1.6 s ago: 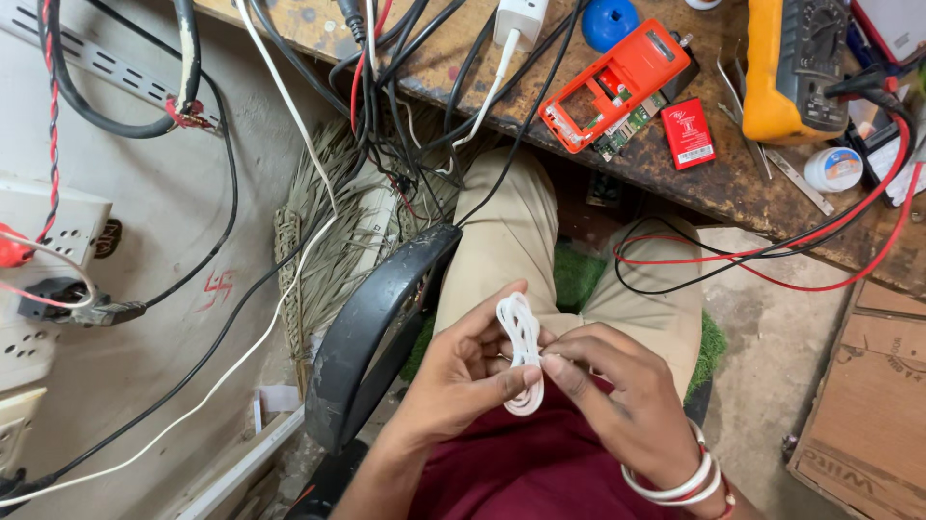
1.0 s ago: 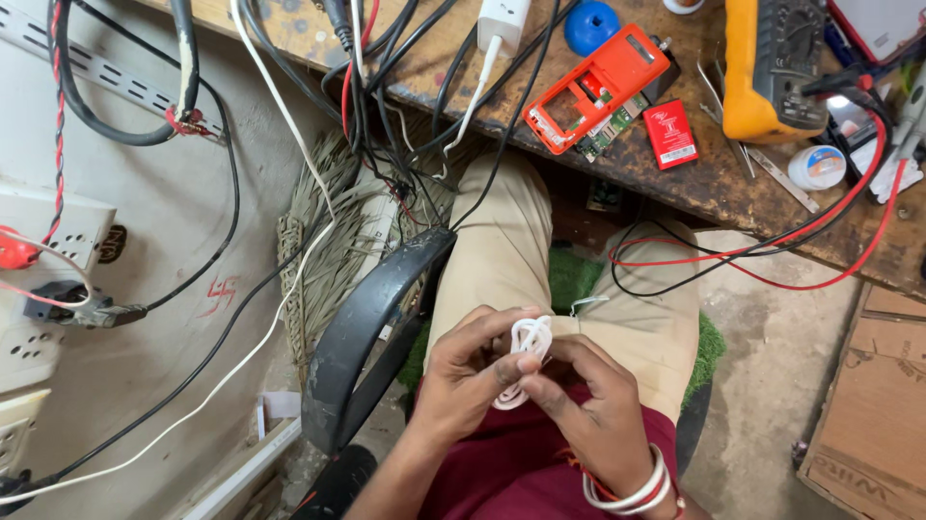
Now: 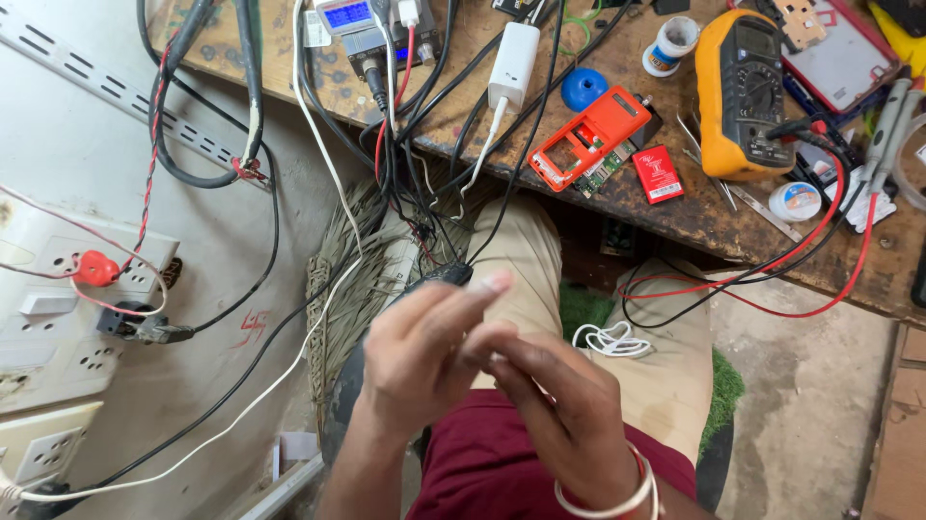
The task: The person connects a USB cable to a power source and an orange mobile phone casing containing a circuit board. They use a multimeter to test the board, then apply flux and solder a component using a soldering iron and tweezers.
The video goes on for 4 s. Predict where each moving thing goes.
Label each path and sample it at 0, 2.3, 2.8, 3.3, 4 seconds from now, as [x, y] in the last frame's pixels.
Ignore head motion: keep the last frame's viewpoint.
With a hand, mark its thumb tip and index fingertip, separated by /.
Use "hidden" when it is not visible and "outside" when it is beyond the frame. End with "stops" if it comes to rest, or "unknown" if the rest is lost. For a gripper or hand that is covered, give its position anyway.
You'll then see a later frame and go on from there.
white USB cable: [608, 342] [540, 233] [572, 319] [594, 378] [519, 337]
orange phone casing with circuit board: [593, 140] [593, 140] [593, 140] [593, 140] [609, 126]
right hand: [495, 387]/[495, 344] [566, 323]/[597, 301] unknown

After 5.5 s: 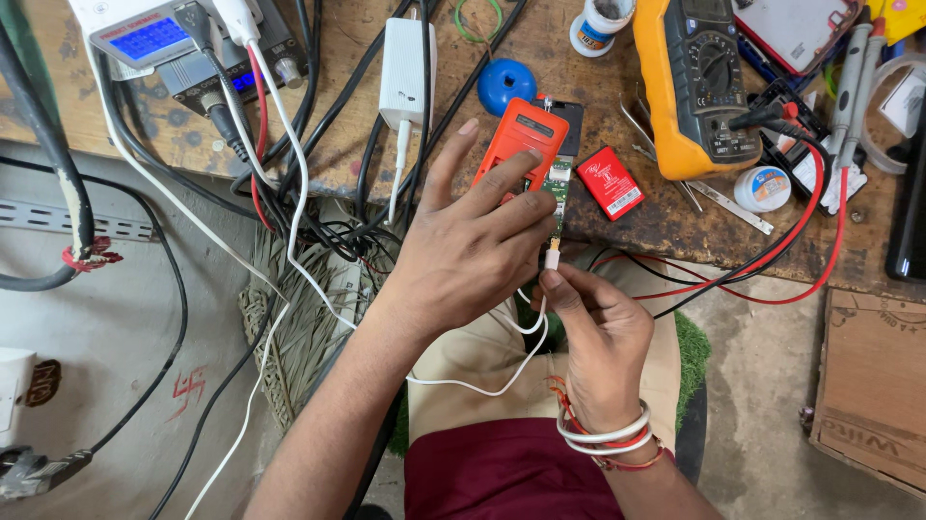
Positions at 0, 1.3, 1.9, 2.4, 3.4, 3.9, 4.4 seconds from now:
white USB cable: [456, 383] [449, 383] [445, 383] [443, 385] [442, 379] stops
left hand: [535, 245]/[540, 227] [527, 252]/[538, 230] [526, 255]/[539, 229] [524, 254]/[535, 228] [496, 337]/[466, 334] [504, 412]/[476, 408] [592, 470]/[565, 452]
right hand: [552, 282]/[547, 268] [547, 282]/[543, 265] [548, 281]/[544, 266] [544, 281]/[539, 267] [555, 339]/[557, 318] [599, 371]/[602, 364] [702, 346]/[704, 338]

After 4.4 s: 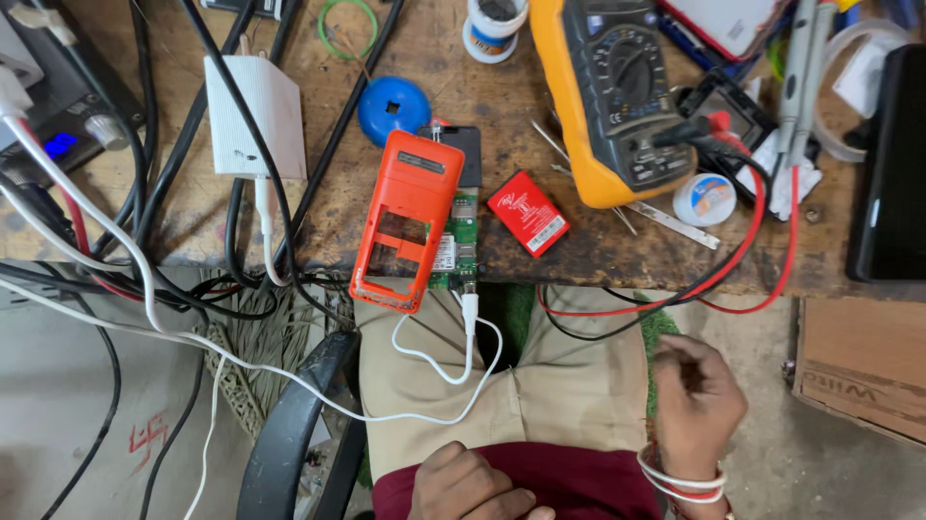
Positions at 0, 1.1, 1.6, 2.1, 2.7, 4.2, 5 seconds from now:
red-tipped multimeter probe: [807, 79] outside [586, 445] [605, 398] [633, 327] [628, 326] [638, 338]
black-tipped multimeter probe: [791, 72] outside outside outside [333, 381] [314, 378] [307, 404]
left hand: [556, 507]/[526, 491] outside outside [316, 429]/[281, 389] [439, 322]/[418, 308] [428, 322]/[413, 312] [417, 324]/[401, 315]
right hand: [668, 347]/[670, 337] [847, 283]/[916, 223] [606, 495]/[595, 406] unknown

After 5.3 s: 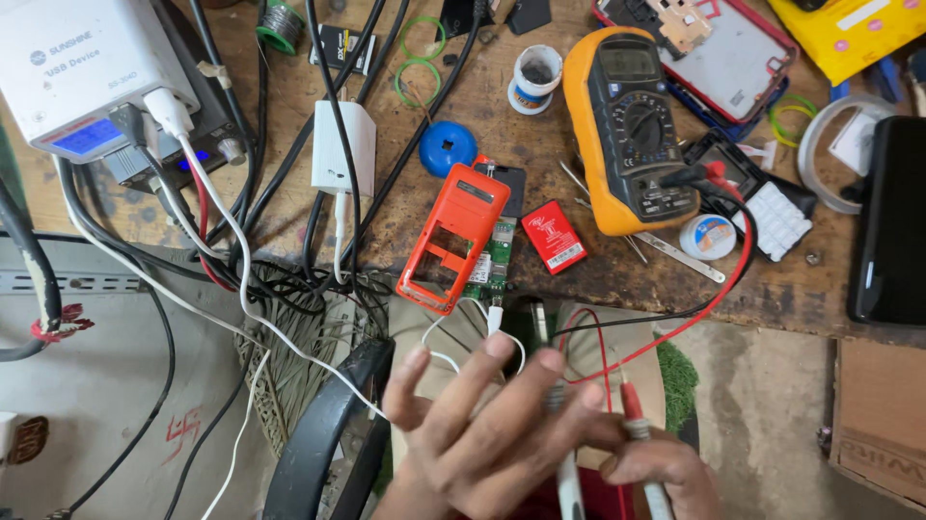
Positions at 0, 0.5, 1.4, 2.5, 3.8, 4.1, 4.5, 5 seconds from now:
white USB cable: [347, 384] [347, 384] [396, 427] [431, 461] stops
red-tipped multimeter probe: [645, 462] [827, 456] hidden hidden [622, 436] [664, 506] outside outside
black-tipped multimeter probe: [561, 433] [837, 395] hidden hidden [630, 477] outside outside outside
left hand: [578, 402]/[582, 378] [511, 349]/[482, 347] [500, 309]/[498, 292] [674, 434]/[677, 408] [636, 427]/[674, 438] outside outside outside
right hand: [615, 467]/[630, 455] [799, 422]/[818, 430] [686, 384]/[697, 359] [654, 485]/[666, 433] outside outside outside outside

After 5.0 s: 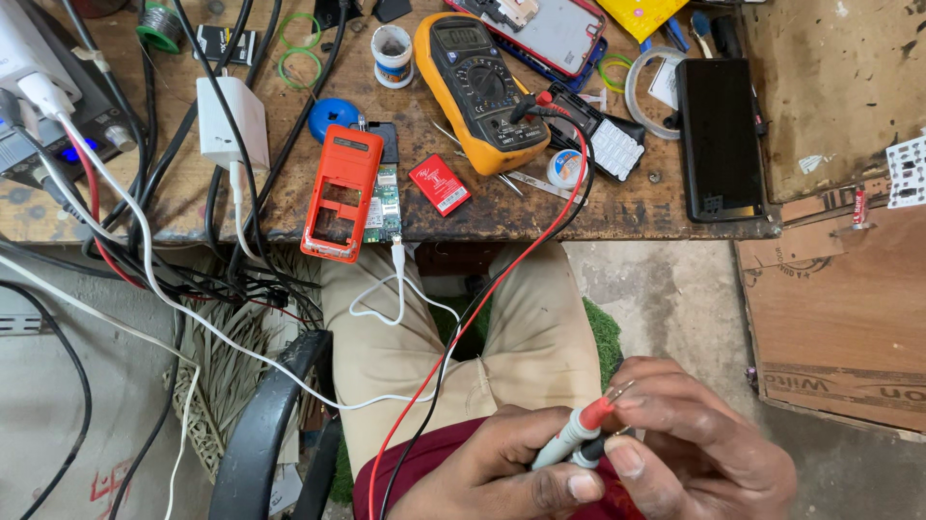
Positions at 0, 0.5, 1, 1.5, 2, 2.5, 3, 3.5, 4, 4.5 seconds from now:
red-tipped multimeter probe: [564, 441] [562, 452] [563, 461] [548, 468] [555, 475] [537, 446] [541, 443] [539, 441] [533, 409] [502, 405]
black-tipped multimeter probe: [584, 455] [582, 466] [586, 476] [580, 474] [573, 472] [566, 470] [567, 471] [564, 468] [558, 421] [526, 412]
left hand: [591, 485]/[611, 471] [592, 503]/[609, 475] [593, 508]/[620, 467] [582, 502]/[596, 463] [591, 494]/[597, 450] [558, 498]/[587, 438] [555, 497]/[585, 443] [550, 494]/[578, 444] [555, 442]/[567, 412] [525, 418]/[545, 396]
right hand: [621, 444]/[629, 410] [639, 461]/[632, 415] [623, 445]/[658, 393] [601, 481]/[604, 450] [637, 488]/[618, 478] [611, 456]/[585, 433] [615, 459]/[607, 419] [607, 450]/[589, 403] [596, 408]/[586, 395] [755, 370]/[725, 340]

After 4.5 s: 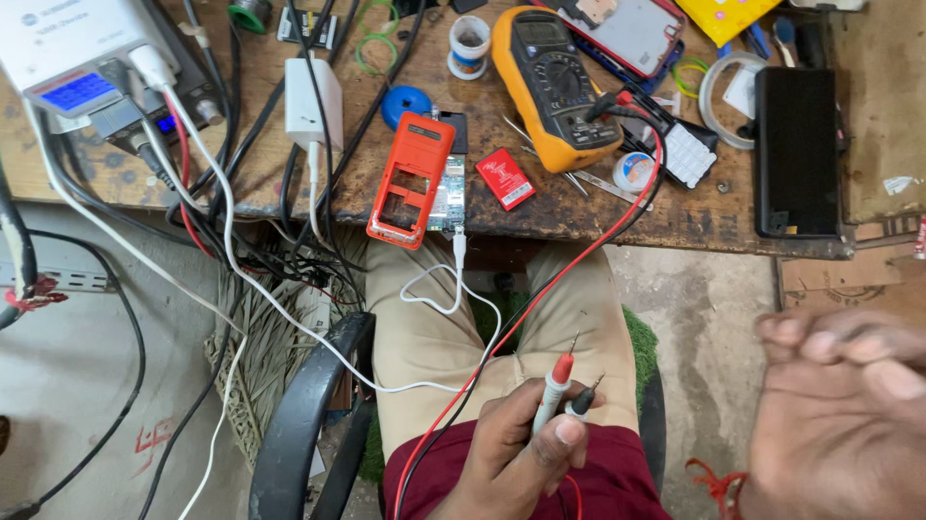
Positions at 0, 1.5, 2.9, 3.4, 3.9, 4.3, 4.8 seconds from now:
red-tipped multimeter probe: [548, 404] [510, 380] [527, 373] [543, 413] [533, 404] [517, 394] [535, 412]
black-tipped multimeter probe: [573, 413] [709, 345] [729, 442] [680, 500] [650, 510] [646, 511] outside
left hand: [575, 420]/[592, 400] [541, 384]/[544, 396] [573, 378]/[588, 369] [637, 466]/[646, 446] [600, 444]/[615, 459] [560, 416]/[598, 453] [592, 482]/[620, 479]
right hand: [828, 394]/[796, 361] [688, 286]/[707, 270] [687, 387]/[697, 366] outside/[705, 499] outside/[662, 519] outside/[652, 519] outside/[668, 511]

